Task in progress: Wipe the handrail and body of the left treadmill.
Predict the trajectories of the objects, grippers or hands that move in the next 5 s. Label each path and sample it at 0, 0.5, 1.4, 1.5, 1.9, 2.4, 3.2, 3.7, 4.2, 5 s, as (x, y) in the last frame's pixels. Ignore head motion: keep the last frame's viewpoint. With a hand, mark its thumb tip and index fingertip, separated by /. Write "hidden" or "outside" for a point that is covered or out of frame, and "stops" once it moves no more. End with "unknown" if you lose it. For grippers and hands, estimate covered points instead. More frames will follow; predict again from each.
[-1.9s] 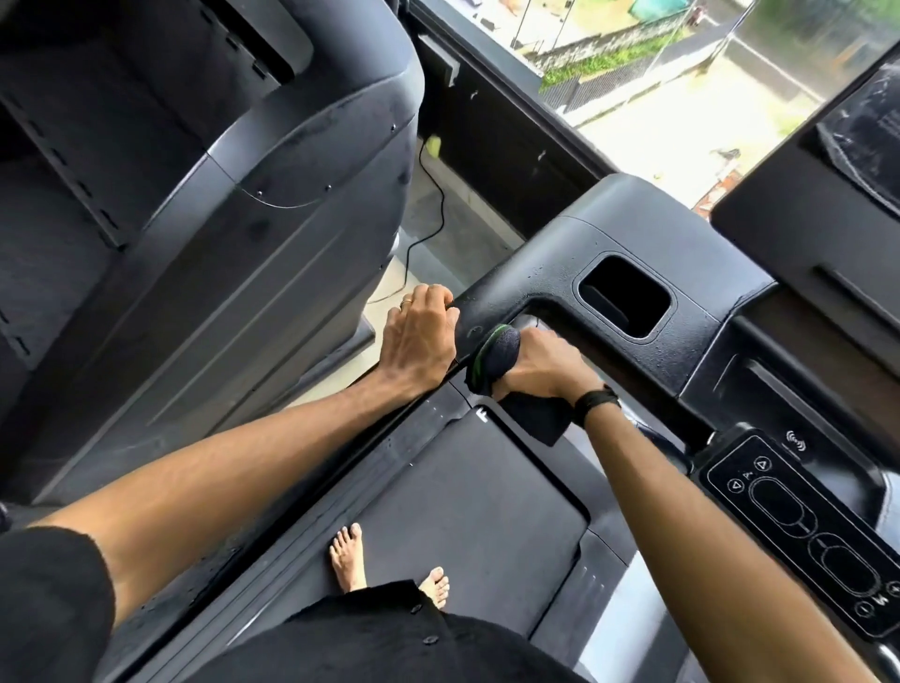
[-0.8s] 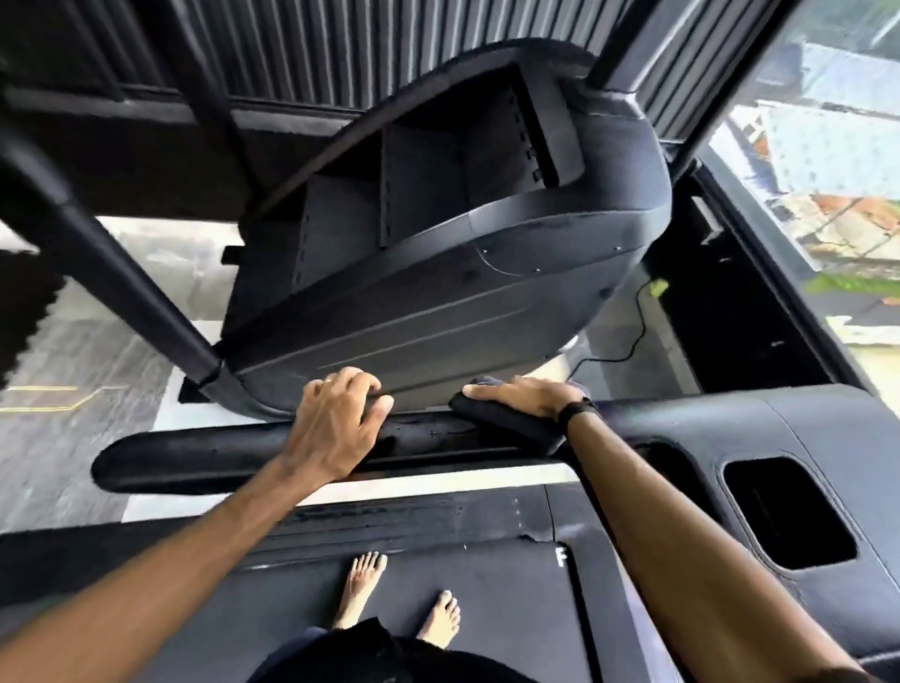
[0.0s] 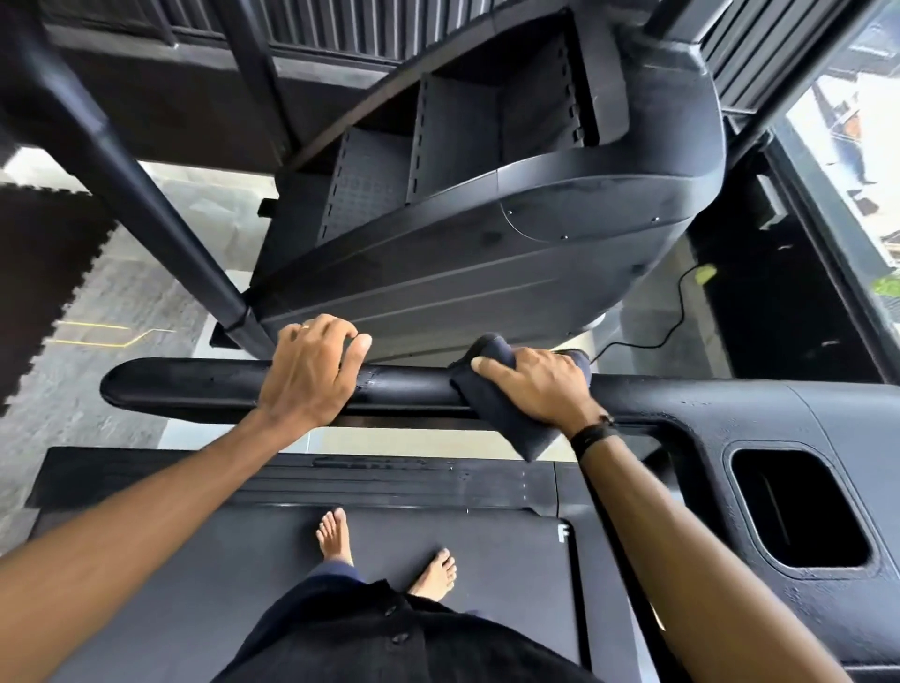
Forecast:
dark gray and green cloth: (516, 394) (423, 371) (356, 375) (328, 366) (218, 381) (300, 357) (226, 353) (143, 386) (160, 368) (213, 372)
left hand: (358, 335)/(353, 345) (349, 328)/(351, 350) (150, 306)/(179, 313) (147, 305)/(176, 310) (142, 308)/(174, 304) (125, 301)/(163, 298) (18, 311)/(84, 310) (26, 304)/(97, 321) (86, 338)/(98, 337) (99, 307)/(59, 357)
right hand: (478, 359)/(498, 367) (394, 365)/(400, 371) (294, 345)/(339, 363) (268, 341)/(313, 362) (155, 369)/(200, 366) (254, 340)/(269, 357) (178, 346)/(191, 366) (94, 404)/(121, 356) (96, 362)/(141, 366) (154, 349)/(195, 354)

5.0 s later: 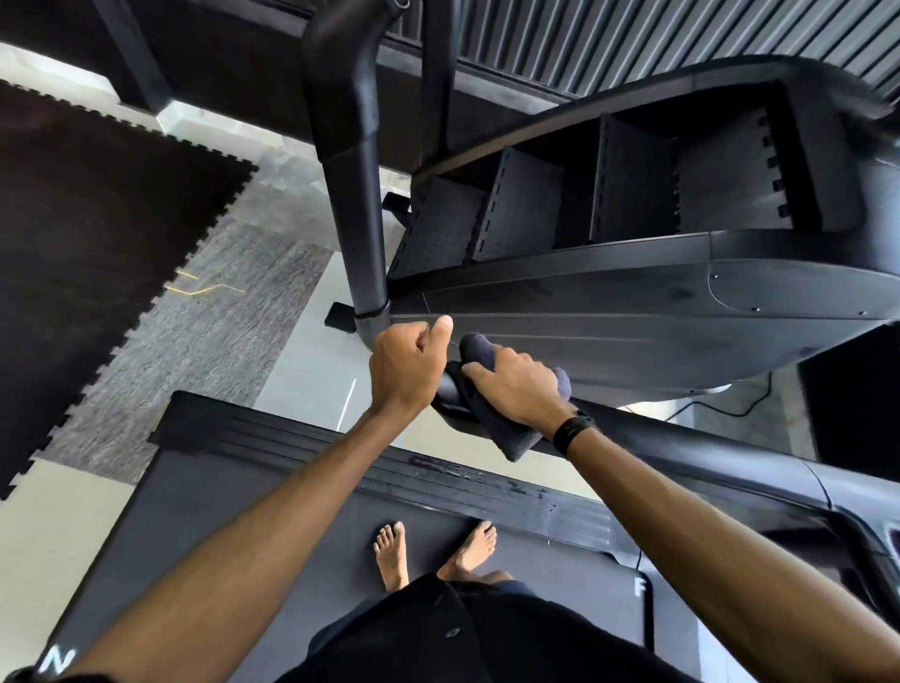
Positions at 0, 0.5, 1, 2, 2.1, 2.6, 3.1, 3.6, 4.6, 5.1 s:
dark gray and green cloth: (506, 394) (470, 380) (493, 385) (582, 428) (569, 406) (615, 431) (593, 401) (654, 448) (731, 448) (856, 482)
left hand: (443, 319)/(418, 361) (449, 332)/(430, 359) (453, 319)/(451, 339) (558, 344)/(537, 350) (557, 343)/(535, 351) (557, 344)/(536, 365) (567, 354)/(534, 371) (633, 368)/(596, 375) (789, 389)/(749, 414) (863, 406)/(806, 425)
right hand: (464, 363)/(480, 371) (438, 344)/(445, 364) (463, 364)/(478, 378) (559, 398)/(565, 404) (552, 377)/(553, 386) (600, 409)/(606, 414) (562, 379)/(568, 394) (640, 426)/(633, 420) (723, 415)/(715, 425) (846, 450)/(834, 464)

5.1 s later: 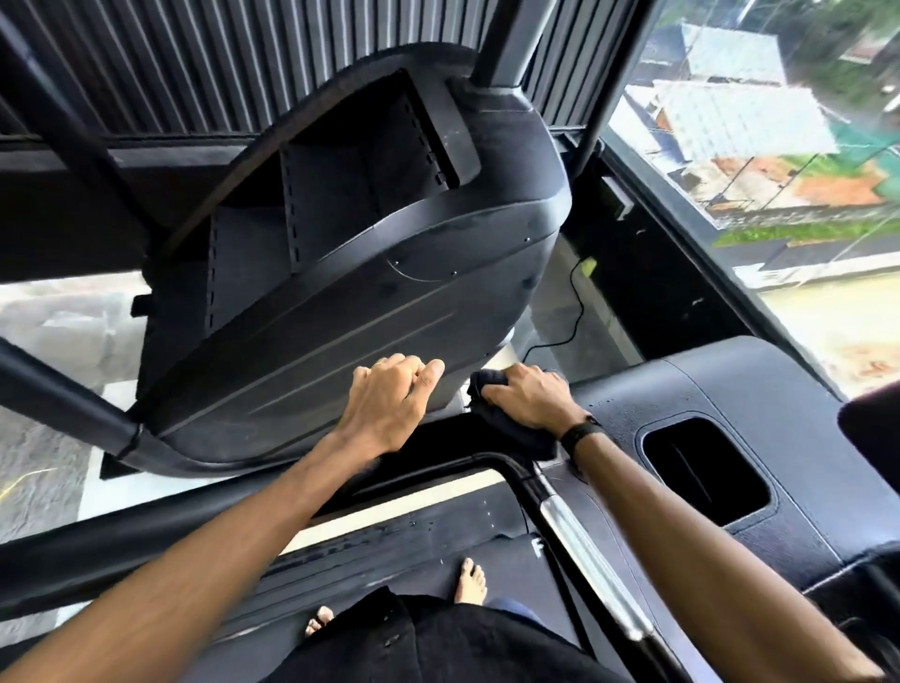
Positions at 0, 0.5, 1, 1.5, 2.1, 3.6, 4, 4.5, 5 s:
dark gray and green cloth: (512, 411) (559, 412) (572, 406) (604, 380) (599, 387) (635, 370) (676, 357) (742, 353) (638, 366)
left hand: (436, 359)/(411, 398) (491, 365)/(482, 381) (525, 352)/(513, 369) (592, 329)/(570, 351) (594, 347)/(576, 367) (573, 331)/(567, 341) (594, 346)/(583, 343) (599, 353)/(582, 345) (598, 353)/(584, 343)
right hand: (485, 389)/(500, 400) (539, 406)/(539, 395) (540, 408)/(546, 399) (552, 375)/(556, 383) (544, 383)/(548, 366) (603, 384)/(606, 369) (634, 355)/(645, 354) (698, 341)/(709, 349) (614, 367)/(612, 358)

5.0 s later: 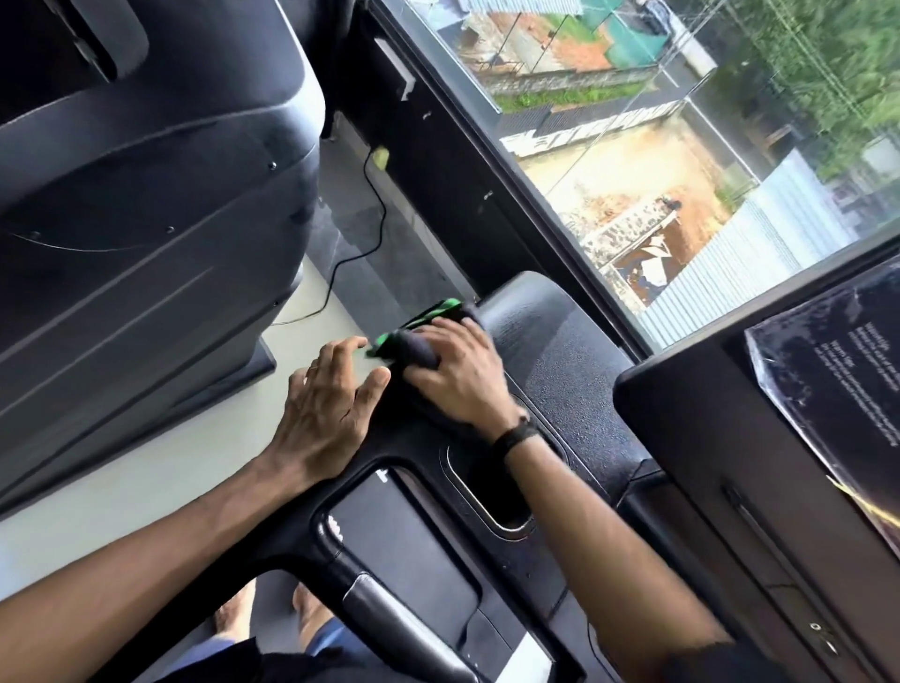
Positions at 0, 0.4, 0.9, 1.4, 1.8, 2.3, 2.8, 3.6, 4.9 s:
dark gray and green cloth: (433, 355) (558, 322) (513, 350) (577, 352) (599, 415) (586, 450) (503, 517) (446, 486) (508, 519)
left hand: (381, 369)/(367, 339) (377, 370)/(363, 343) (386, 373)/(368, 349) (393, 382)/(372, 363) (392, 385)/(370, 364) (395, 387)/(376, 372) (389, 381)/(377, 379) (388, 375)/(373, 373) (383, 373)/(370, 380)
right hand: (406, 368)/(404, 344) (524, 318)/(554, 297) (468, 353)/(489, 312) (553, 333)/(590, 317) (592, 390)/(622, 400) (543, 444)/(588, 417) (438, 519)/(493, 463) (394, 471)/(456, 480) (518, 464)/(510, 506)

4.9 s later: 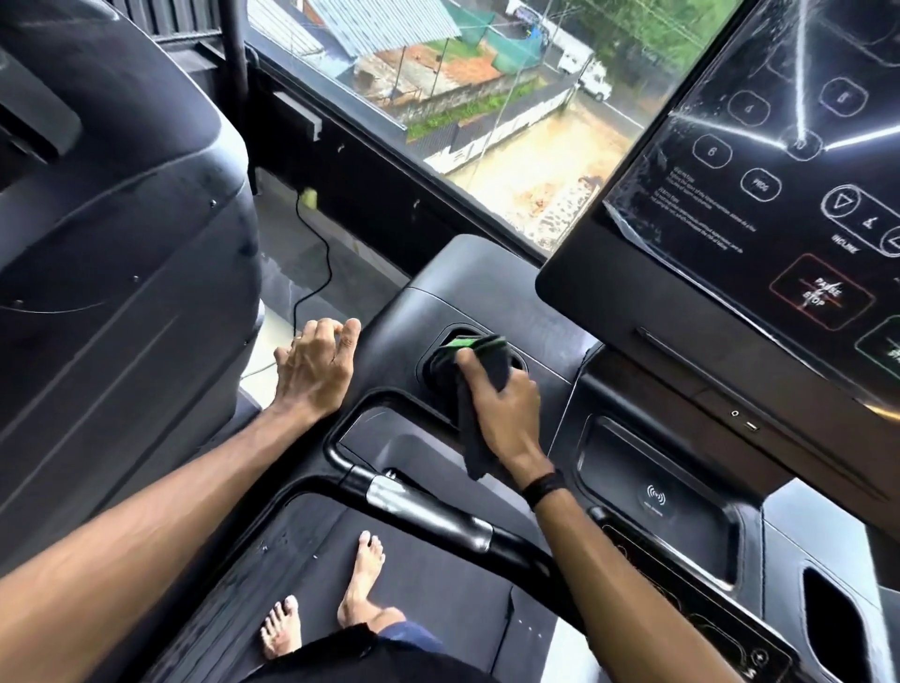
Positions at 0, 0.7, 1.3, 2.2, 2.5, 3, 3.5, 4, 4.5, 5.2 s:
dark gray and green cloth: (478, 394) (421, 377) (451, 407) (525, 421) (528, 406) (479, 428) (387, 341) (216, 536) (310, 420) (350, 501)
left hand: (351, 319)/(344, 339) (354, 318)/(348, 335) (358, 326)/(348, 339) (361, 328)/(353, 343) (363, 328)/(354, 343) (353, 317)/(348, 330) (254, 313)/(273, 334) (144, 353)/(190, 377) (216, 376)/(230, 392) (284, 385)/(286, 397)
right hand: (471, 345)/(479, 388) (363, 413)/(392, 328) (419, 441)/(459, 361) (484, 430)/(554, 395) (518, 384)/(569, 376) (462, 458)/(488, 395) (362, 313)/(378, 310) (158, 531)/(199, 511) (286, 425)/(300, 406) (308, 522)/(363, 463)

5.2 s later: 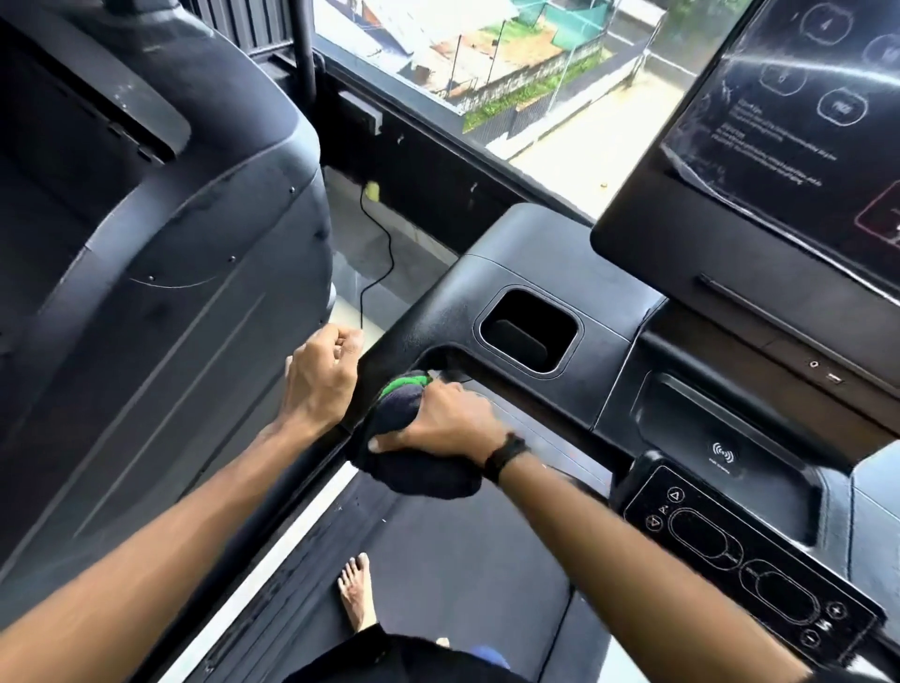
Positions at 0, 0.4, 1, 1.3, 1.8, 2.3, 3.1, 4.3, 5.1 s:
dark gray and green cloth: (415, 439) (416, 444) (476, 468) (498, 475) (520, 480) (540, 486) (610, 515) (773, 603) outside
left hand: (356, 333)/(358, 347) (380, 365)/(375, 375) (399, 395)/(388, 394) (423, 403)/(412, 404) (488, 466)/(469, 450) (520, 449)/(506, 434) (559, 439)/(561, 427) (638, 479)/(630, 465) (800, 590)/(802, 536)
right hand: (379, 453)/(425, 408) (394, 458)/(426, 423) (476, 485)/(490, 453) (506, 496)/(514, 463) (535, 486)/(541, 455) (551, 529)/(540, 453) (546, 512)/(634, 460) (807, 573)/(888, 553) outside/(811, 651)

